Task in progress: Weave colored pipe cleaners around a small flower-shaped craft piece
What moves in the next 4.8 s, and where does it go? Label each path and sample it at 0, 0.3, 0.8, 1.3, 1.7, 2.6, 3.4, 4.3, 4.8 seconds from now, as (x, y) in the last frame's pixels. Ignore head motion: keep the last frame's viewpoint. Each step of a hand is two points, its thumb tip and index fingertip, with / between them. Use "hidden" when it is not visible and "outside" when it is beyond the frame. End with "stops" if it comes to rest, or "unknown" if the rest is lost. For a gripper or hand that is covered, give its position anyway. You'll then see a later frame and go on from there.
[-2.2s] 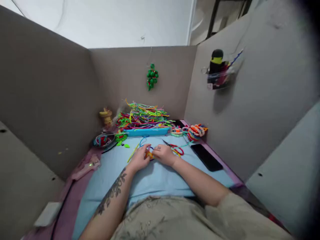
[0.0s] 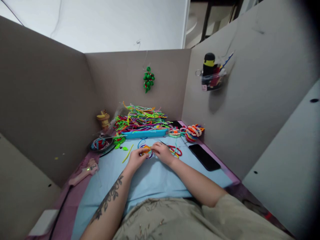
flower-shaped pipe cleaner craft piece: (147, 151) (149, 152) (141, 148) (140, 147) (141, 148) (146, 146) (146, 147) (149, 150) (150, 151)
mint green pipe cleaner: (175, 144) (172, 144) (156, 143) (155, 143) (155, 143) (156, 150) (160, 147) (162, 141) (163, 144)
left hand: (149, 154)/(150, 150) (149, 155)/(150, 152) (141, 149)/(143, 147) (141, 150)/(140, 146) (143, 149)/(139, 146) (147, 151)/(144, 147) (148, 152)/(146, 149) (150, 153)/(146, 150) (151, 154)/(146, 150)
right hand: (153, 150)/(150, 149) (153, 148)/(151, 149) (160, 143)/(158, 142) (164, 140)/(161, 138) (160, 142)/(157, 140) (154, 148)/(154, 145) (151, 151)/(151, 143) (159, 142)/(160, 140) (161, 140)/(162, 141)

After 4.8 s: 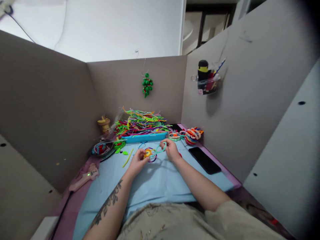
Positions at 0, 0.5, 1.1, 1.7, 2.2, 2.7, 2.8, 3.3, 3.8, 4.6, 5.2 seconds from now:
flower-shaped pipe cleaner craft piece: (150, 155) (145, 151) (146, 150) (137, 147) (144, 150) (147, 154) (148, 154) (147, 154) (146, 152) (140, 149) (138, 148)
mint green pipe cleaner: (162, 147) (159, 153) (156, 148) (145, 159) (153, 157) (152, 151) (152, 151) (151, 151) (150, 149) (145, 147) (147, 164)
left hand: (150, 157)/(146, 154) (148, 155)/(144, 153) (147, 156)/(147, 155) (139, 150)/(134, 149) (145, 152)/(140, 151) (149, 155)/(145, 153) (150, 156)/(147, 154) (149, 156)/(146, 154) (149, 155)/(146, 153) (143, 151)/(139, 150) (140, 151)/(137, 150)
right hand: (161, 144)/(162, 144) (154, 155)/(153, 153) (149, 159)/(149, 154) (148, 163)/(145, 164) (153, 151)/(152, 149) (152, 152)/(150, 151) (153, 152)/(151, 152) (152, 152)/(151, 151) (151, 153)/(149, 151) (149, 158)/(148, 159) (157, 174)/(155, 176)

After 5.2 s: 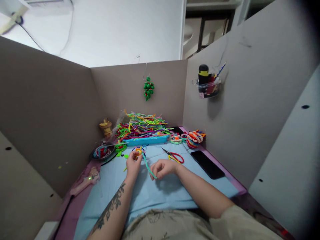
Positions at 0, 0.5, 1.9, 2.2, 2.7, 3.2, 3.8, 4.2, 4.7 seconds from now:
flower-shaped pipe cleaner craft piece: (140, 151) (144, 152) (148, 155) (149, 155) (148, 157) (151, 159) (152, 152) (148, 151) (148, 154)
mint green pipe cleaner: (149, 168) (149, 160) (166, 168) (171, 163) (172, 165) (173, 158) (173, 158) (171, 162) (157, 172)
left hand: (142, 155)/(139, 154) (147, 157)/(144, 156) (150, 159)/(147, 157) (151, 159)/(149, 159) (151, 160)/(148, 159) (153, 163)/(151, 161) (150, 160)/(149, 157) (149, 158)/(149, 153) (149, 158)/(150, 154)
right hand: (159, 179)/(157, 180) (148, 162)/(149, 158) (154, 157)/(152, 157) (154, 157)/(154, 158) (154, 159)/(153, 161) (154, 155)/(156, 155) (154, 153)/(157, 155) (151, 155)/(152, 155) (152, 158)/(150, 153)

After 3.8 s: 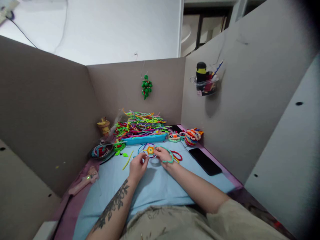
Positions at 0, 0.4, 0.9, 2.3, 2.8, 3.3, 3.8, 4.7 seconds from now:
flower-shaped pipe cleaner craft piece: (150, 151) (147, 150) (146, 152) (145, 150) (146, 150) (145, 151) (139, 150) (138, 149)
mint green pipe cleaner: (171, 156) (169, 159) (155, 170) (152, 164) (152, 158) (154, 153) (155, 152) (158, 151)
left hand: (148, 158)/(148, 156) (148, 156)/(147, 151) (147, 156)/(148, 152) (147, 156)/(146, 152) (147, 157)/(147, 153) (148, 156)/(148, 157) (140, 153)/(139, 152) (139, 152)/(137, 150)
right hand: (152, 151)/(155, 153) (150, 153)/(151, 154) (151, 156)/(148, 152) (153, 155)/(149, 153) (152, 156)/(151, 155) (152, 154)/(152, 154) (155, 150)/(156, 151) (161, 147)/(161, 145)

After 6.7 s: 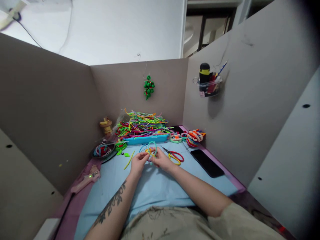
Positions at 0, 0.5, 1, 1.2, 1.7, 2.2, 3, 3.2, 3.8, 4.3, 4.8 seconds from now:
flower-shaped pipe cleaner craft piece: (149, 153) (145, 150) (142, 149) (144, 150) (149, 151) (149, 150) (143, 150) (143, 150) (148, 151) stops
mint green pipe cleaner: (154, 145) (153, 144) (145, 166) (145, 167) (159, 161) (154, 158) (147, 151) (161, 147) (162, 151) (162, 148) (163, 147)
right hand: (150, 157)/(151, 152) (155, 155)/(156, 149) (148, 173)/(149, 170) (148, 167)/(149, 167) (154, 154)/(151, 153) (153, 155)/(152, 155) (151, 159)/(150, 161) (157, 151)/(156, 151) (151, 155)/(151, 154) (153, 153)/(155, 155) (155, 150)/(155, 152)

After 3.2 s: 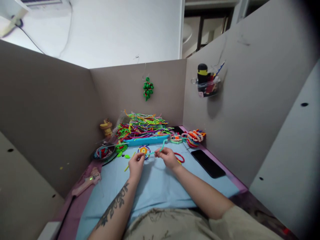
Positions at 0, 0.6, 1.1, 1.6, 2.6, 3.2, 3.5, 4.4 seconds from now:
flower-shaped pipe cleaner craft piece: (143, 152) (148, 152) (149, 152) (150, 153) (150, 151) (148, 152) (151, 150) (151, 153)
left hand: (145, 155)/(144, 154) (149, 157)/(148, 155) (150, 158)/(150, 156) (151, 158)/(150, 158) (151, 158)/(149, 154) (149, 157)/(148, 154) (149, 157)/(148, 153) (147, 155)/(148, 155)
right hand: (157, 152)/(156, 153) (151, 156)/(151, 156) (153, 154)/(155, 157) (155, 151)/(155, 154) (154, 152)/(154, 155) (152, 154)/(152, 155) (155, 151)/(154, 152) (155, 154)/(155, 155)

